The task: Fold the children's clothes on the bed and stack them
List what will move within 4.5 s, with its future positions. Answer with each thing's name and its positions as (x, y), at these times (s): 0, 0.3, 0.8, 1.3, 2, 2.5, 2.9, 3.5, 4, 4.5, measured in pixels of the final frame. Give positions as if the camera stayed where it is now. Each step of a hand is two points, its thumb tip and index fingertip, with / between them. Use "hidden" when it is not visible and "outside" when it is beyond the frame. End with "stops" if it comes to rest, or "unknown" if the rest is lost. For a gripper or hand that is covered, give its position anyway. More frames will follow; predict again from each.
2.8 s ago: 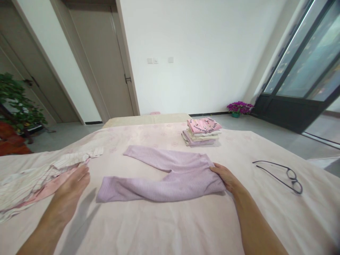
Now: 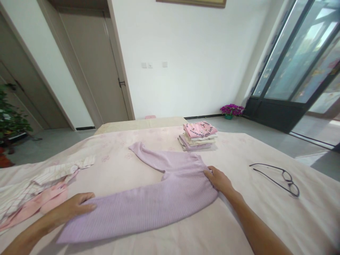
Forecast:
right hand: (206, 171)/(207, 170) (207, 173)/(209, 171) (192, 172)/(191, 164) (192, 172)/(191, 164) (192, 172)/(191, 164) (191, 172)/(190, 164) (191, 172)/(190, 164) (191, 173)/(191, 163) (191, 172)/(192, 163) (178, 191)/(177, 177)

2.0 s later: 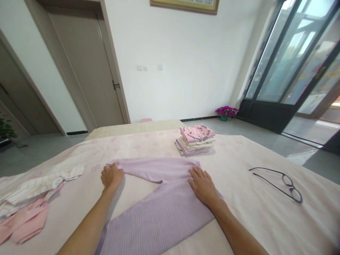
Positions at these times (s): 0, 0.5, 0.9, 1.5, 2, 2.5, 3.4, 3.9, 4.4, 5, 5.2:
left hand: (120, 168)/(117, 164) (133, 160)/(134, 163) (118, 160)/(116, 160) (136, 165)/(134, 158) (156, 200)/(158, 185) (162, 229)/(164, 204) (135, 250)/(141, 221) outside/(136, 226) (86, 248)/(94, 223) (76, 243)/(79, 235) (68, 243)/(71, 237)
right hand: (191, 180)/(189, 171) (189, 180)/(188, 171) (189, 180)/(188, 171) (189, 180)/(190, 170) (189, 180)/(191, 169) (176, 203)/(175, 186) (148, 228)/(147, 206) (171, 209)/(169, 191) (194, 196)/(193, 182) (184, 203)/(181, 187) (184, 203)/(180, 187)

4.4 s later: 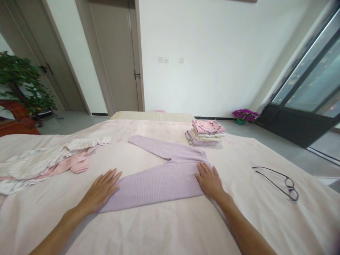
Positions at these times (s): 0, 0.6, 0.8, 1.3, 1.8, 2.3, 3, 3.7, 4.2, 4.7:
lilac ribbed children's pants: (167, 171) (167, 171) (167, 171) (167, 171) (167, 171) (168, 171) (163, 180) (160, 180) (158, 184) (160, 184)
left hand: (116, 186)/(121, 174) (111, 180)/(112, 177) (107, 178)/(107, 177) (116, 185)/(117, 173) (140, 173)/(139, 162) (140, 171)/(139, 162) (131, 165)/(128, 155) (112, 171)/(110, 171) (96, 193)/(93, 187) (106, 188)/(98, 183)
right hand: (197, 174)/(197, 165) (187, 177)/(186, 166) (187, 177)/(186, 166) (191, 176)/(190, 166) (180, 148)/(178, 146) (170, 142)/(169, 141) (189, 172)/(183, 170) (211, 182)/(204, 180) (214, 189)/(206, 186) (208, 168)/(210, 166)

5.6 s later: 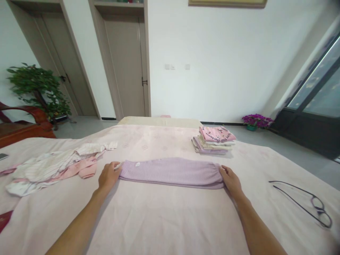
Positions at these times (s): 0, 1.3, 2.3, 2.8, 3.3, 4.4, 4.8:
left hand: (121, 166)/(119, 164) (134, 173)/(136, 166) (132, 173)/(136, 167) (141, 174)/(146, 169) (176, 160)/(178, 157) unknown
right hand: (220, 167)/(220, 166) (219, 171)/(222, 168) (195, 184)/(193, 171) (201, 175)/(201, 166) stops

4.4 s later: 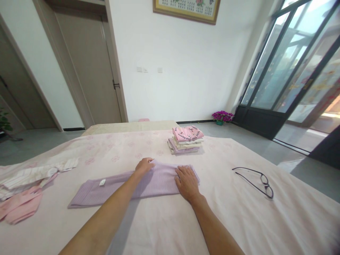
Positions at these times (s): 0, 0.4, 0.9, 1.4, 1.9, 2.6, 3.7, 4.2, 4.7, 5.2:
right hand: (177, 177)/(175, 170) (176, 177)/(175, 170) (175, 179)/(173, 170) (172, 182)/(171, 174) (168, 189)/(162, 187) (189, 180)/(178, 170) (183, 181)/(177, 168) (151, 202)/(149, 185) (164, 187)/(164, 175) (170, 183)/(171, 172)

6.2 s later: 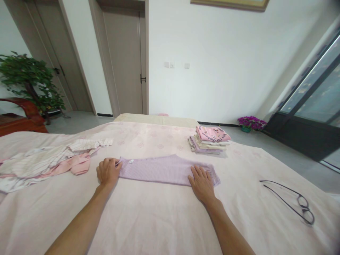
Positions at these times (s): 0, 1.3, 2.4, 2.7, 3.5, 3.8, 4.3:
lilac ribbed children's pants: (166, 171) (167, 170) (175, 171) stops
left hand: (120, 162)/(117, 163) (127, 157)/(124, 158) (154, 175)/(157, 170) (154, 174)/(157, 168) (154, 169)/(156, 165) (160, 177)/(163, 172) (147, 171)/(146, 163)

